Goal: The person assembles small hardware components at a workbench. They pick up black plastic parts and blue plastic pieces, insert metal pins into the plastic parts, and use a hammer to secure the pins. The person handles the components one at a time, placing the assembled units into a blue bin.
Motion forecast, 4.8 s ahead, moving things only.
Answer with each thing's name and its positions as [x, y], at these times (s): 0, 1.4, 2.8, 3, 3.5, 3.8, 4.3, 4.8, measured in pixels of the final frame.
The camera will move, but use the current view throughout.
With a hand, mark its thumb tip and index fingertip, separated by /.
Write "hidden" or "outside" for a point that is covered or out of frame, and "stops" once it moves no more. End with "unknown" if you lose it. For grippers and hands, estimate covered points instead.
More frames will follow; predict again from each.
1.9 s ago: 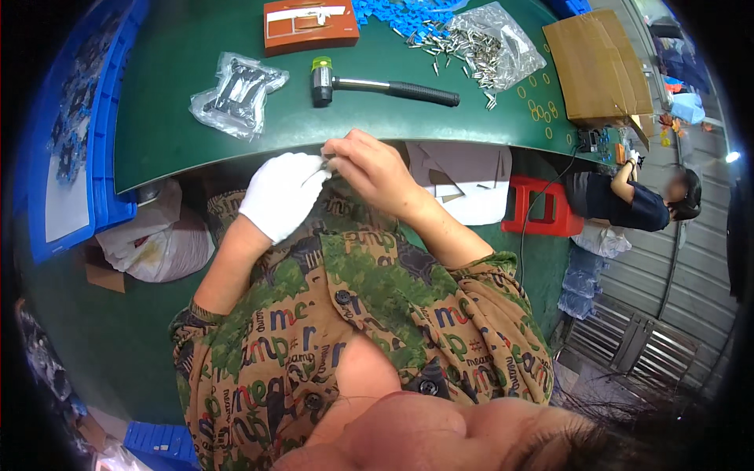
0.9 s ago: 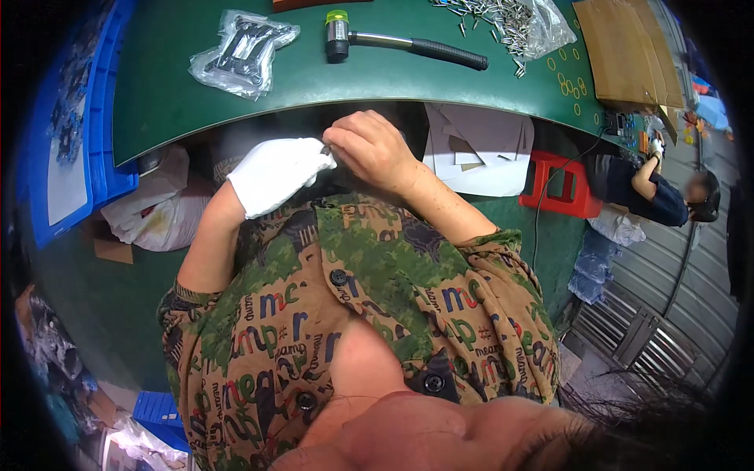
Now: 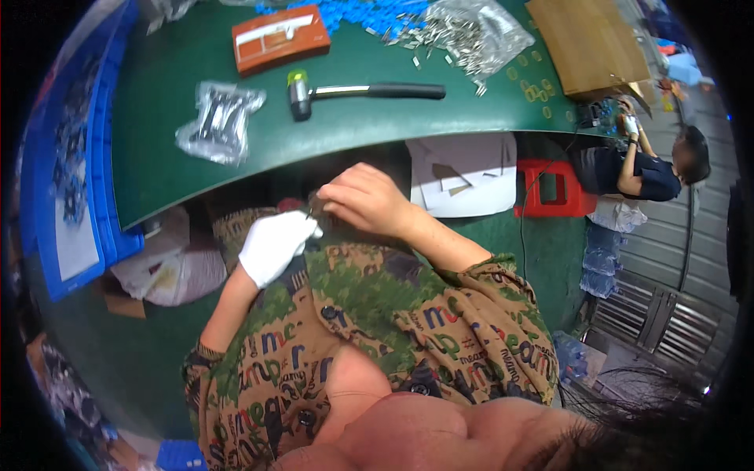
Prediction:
black plastic frame: [309, 235] [315, 231] [313, 231] [319, 233] [325, 237] stops
small blue plastic piece: hidden hidden hidden [380, 149] [318, 220] [322, 222] [322, 220] [326, 213]
left hand: [310, 226]/[315, 236] [318, 220]/[320, 229] [317, 219]/[318, 227] [320, 226]/[318, 230] [319, 227]/[312, 232] [321, 231]/[311, 234] [322, 229]/[314, 231] [327, 229]/[317, 234]
right hand: [333, 197]/[327, 185] [387, 73]/[390, 64] [402, 100]/[401, 92] [385, 147]/[377, 144] [322, 227]/[328, 214] [325, 231]/[333, 217] [329, 229]/[335, 213] [331, 215]/[334, 211]

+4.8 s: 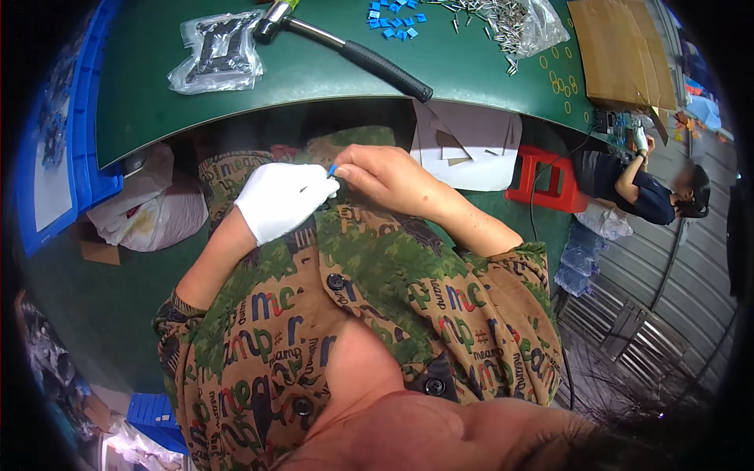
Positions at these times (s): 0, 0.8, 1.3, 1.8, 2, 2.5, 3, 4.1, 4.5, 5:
black plastic frame: [330, 197] [331, 205] [285, 207] [322, 158] [323, 160] [344, 180] [341, 182] [321, 195] stops
small blue plastic piece: [332, 171] [331, 183] [313, 183] [294, 184] [292, 188] hidden hidden hidden hidden hidden
metal pin: hidden hidden hidden hidden hidden [342, 133] [332, 140] [318, 168] stops
left hand: [330, 189]/[316, 192] [331, 200]/[317, 200] [290, 179]/[298, 188] [318, 135]/[330, 110] [317, 135]/[330, 115] [356, 158]/[363, 170] [344, 155]/[353, 169] [314, 177]/[322, 184] [312, 170]/[323, 178] [315, 179]/[319, 188]
right hand: [339, 174]/[341, 169] [338, 188]/[347, 185] [344, 161]/[348, 155] [451, 25]/[452, 22] [449, 42]/[448, 35] [343, 120]/[334, 119] [339, 135]/[333, 126] [326, 163]/[320, 155] [321, 160]/[318, 151] [419, 77]/[420, 66]

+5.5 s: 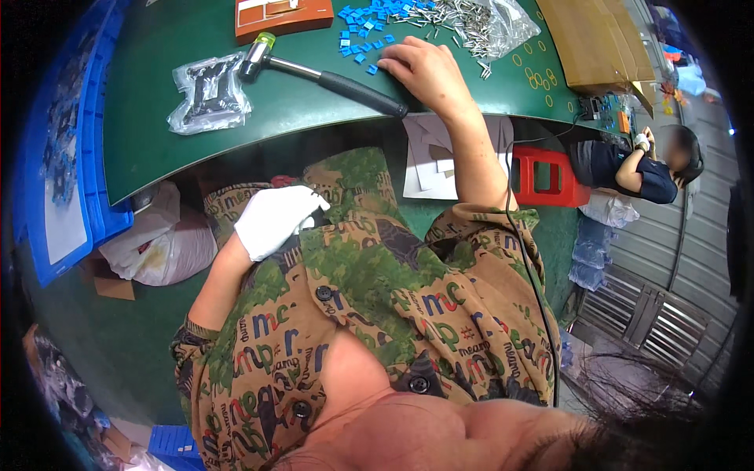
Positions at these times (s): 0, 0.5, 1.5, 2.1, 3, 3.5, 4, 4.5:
black plastic frame: [316, 217] [318, 216] [322, 219] [328, 225] [296, 185] [325, 181] stops
small blue plastic piece: hidden [384, 64] [321, 188] [327, 205] [306, 203] [333, 211] [330, 208] [318, 209]
left hand: [314, 205]/[320, 210] [316, 203]/[323, 210] [320, 210]/[321, 213] [324, 223]/[323, 219] [290, 171]/[301, 153] [309, 162]/[323, 159] [308, 164]/[323, 160] [311, 166]/[314, 167]
right hand: [384, 61]/[387, 56] [387, 67]/[390, 61] [329, 194]/[337, 190] [334, 209]/[338, 205] [428, 42]/[429, 37] [433, 40]/[431, 33] [422, 38]/[419, 32] [323, 162]/[318, 158]

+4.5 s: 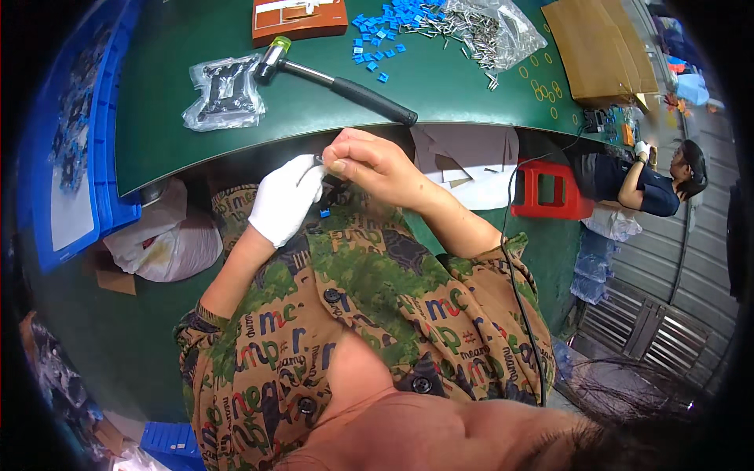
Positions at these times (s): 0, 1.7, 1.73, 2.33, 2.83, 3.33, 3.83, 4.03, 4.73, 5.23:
hammer with black grip: [335, 84] [335, 84] [335, 84] [335, 84] [335, 84] [315, 104] stops
black plastic frame: [330, 188] [324, 216] [325, 215] [328, 215] [328, 216] [330, 219] [335, 222] [335, 226] [340, 229] [342, 229]
small blue plastic piece: hidden hidden hidden [424, 86] [399, 140] [352, 162] hidden hidden hidden hidden
metal pin: [322, 160] [319, 182] [319, 181] [322, 180] [324, 182] [326, 185] [338, 194] [339, 199] [344, 204] [346, 204]
left hand: [320, 170]/[322, 171] [322, 192]/[328, 204] [322, 192]/[327, 204] [325, 192]/[329, 204] [327, 191]/[332, 204] [330, 195]/[332, 208] [332, 211]/[336, 210] [335, 213]/[338, 213] [341, 220]/[334, 218] [341, 219]/[339, 218]
right hand: [333, 167]/[328, 162] [367, 137]/[359, 123] [382, 119]/[374, 103] [424, 98]/[427, 80] [402, 144]/[399, 131] [365, 172]/[348, 156] [351, 200]/[347, 189] [351, 205]/[346, 196] stops

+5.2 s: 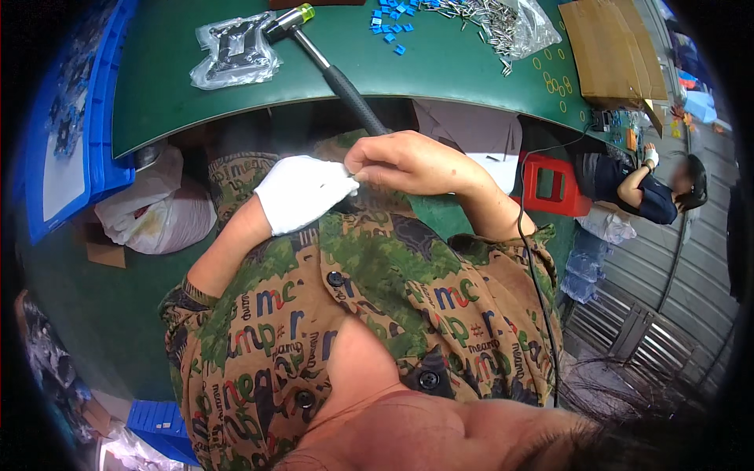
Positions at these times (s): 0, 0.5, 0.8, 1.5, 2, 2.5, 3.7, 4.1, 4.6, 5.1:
small blue plastic piece: hidden hidden hidden [355, 176] [369, 135] [355, 164] [370, 130] [350, 160] [345, 167] [342, 167]
metal pin: [351, 175] [351, 176] [350, 176] [348, 174] [347, 174] [347, 171] [341, 174] stops
right hand: [363, 179]/[355, 169] [363, 180]/[355, 170] [363, 185]/[359, 177] [363, 183]/[360, 172] [374, 142]/[376, 139] [364, 170]/[370, 168] [376, 138]/[382, 140] [359, 166]/[367, 166] [355, 173]/[361, 173] [352, 172]/[360, 173]

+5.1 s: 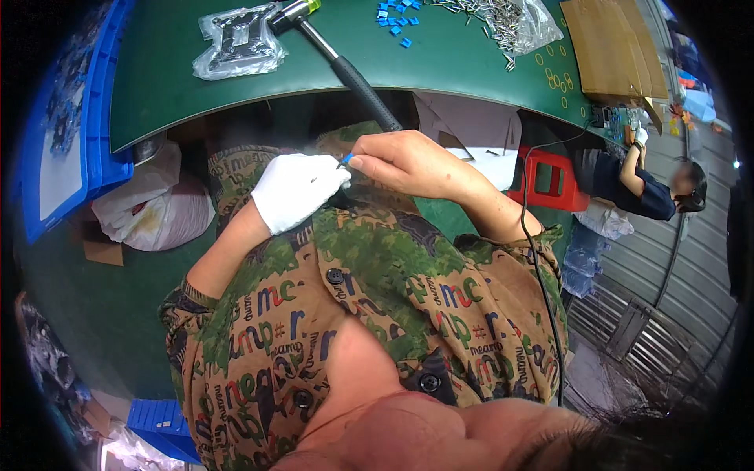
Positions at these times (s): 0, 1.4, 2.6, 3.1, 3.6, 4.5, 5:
black plastic frame: [341, 195] [335, 193] [344, 158] [349, 166] [329, 174] [334, 181] [329, 183]
small blue plastic piece: [346, 159] hidden hidden hidden hidden [362, 60] [362, 60]
metal pin: [339, 166] hidden [336, 125] [330, 129] [323, 134] [326, 150] [322, 153]
left hand: [341, 179]/[336, 183] [333, 176]/[330, 183] [342, 147]/[329, 147] [342, 152]/[340, 158] [323, 150]/[330, 163] [325, 160]/[335, 176] [321, 165]/[330, 181]
right hand: [356, 164]/[364, 165] [331, 168]/[336, 154] [342, 136]/[349, 136] [338, 126]/[350, 124] [358, 67]/[378, 64] [335, 150]/[323, 136] [329, 150]/[320, 140]

